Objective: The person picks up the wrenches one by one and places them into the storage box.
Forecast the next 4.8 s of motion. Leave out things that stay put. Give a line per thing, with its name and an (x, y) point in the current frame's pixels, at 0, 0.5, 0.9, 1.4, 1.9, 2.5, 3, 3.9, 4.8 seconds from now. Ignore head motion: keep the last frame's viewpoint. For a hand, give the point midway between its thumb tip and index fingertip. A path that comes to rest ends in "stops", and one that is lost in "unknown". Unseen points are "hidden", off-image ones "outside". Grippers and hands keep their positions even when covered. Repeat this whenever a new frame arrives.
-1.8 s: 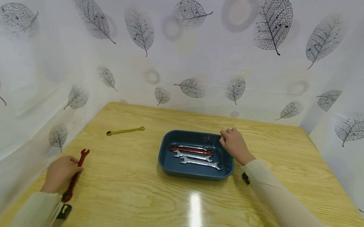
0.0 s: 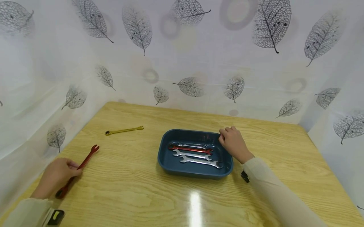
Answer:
large red combination wrench: (78, 171) (89, 161) (101, 154) (113, 145) (128, 137) (151, 132) (169, 132) (188, 139) (192, 153)
left hand: (80, 172) (90, 163) (102, 156) (113, 148) (128, 140) (150, 136) (167, 135) (186, 142) (191, 155)

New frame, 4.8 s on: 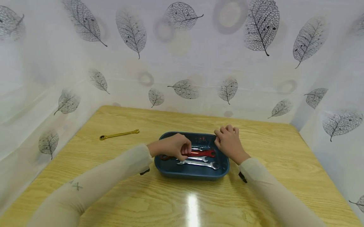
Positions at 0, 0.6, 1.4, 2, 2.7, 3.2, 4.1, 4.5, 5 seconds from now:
large red combination wrench: (188, 154) (192, 162) (192, 167) stops
left hand: (187, 157) (191, 163) (191, 169) (191, 170) (192, 171) (193, 171) (194, 165) (193, 157) (189, 148)

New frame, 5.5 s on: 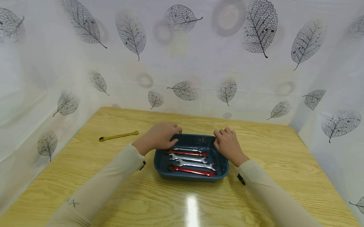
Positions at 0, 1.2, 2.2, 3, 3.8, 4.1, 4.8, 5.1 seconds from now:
left hand: (179, 138) (154, 123) (126, 124) (122, 132) (121, 136) stops

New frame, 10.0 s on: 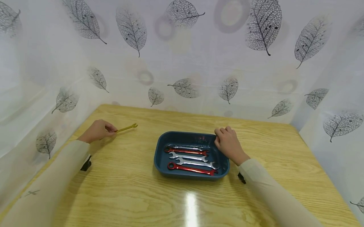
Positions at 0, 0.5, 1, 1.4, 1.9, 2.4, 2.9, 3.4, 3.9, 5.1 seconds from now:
gold combination wrench: (118, 131) (122, 130) (126, 130) (132, 130) (139, 131) (145, 131) (151, 131) (160, 132) (176, 137) (199, 150)
left hand: (115, 133) (118, 133) (122, 133) (126, 133) (134, 134) (141, 134) (146, 134) (156, 135) (171, 140) (195, 152)

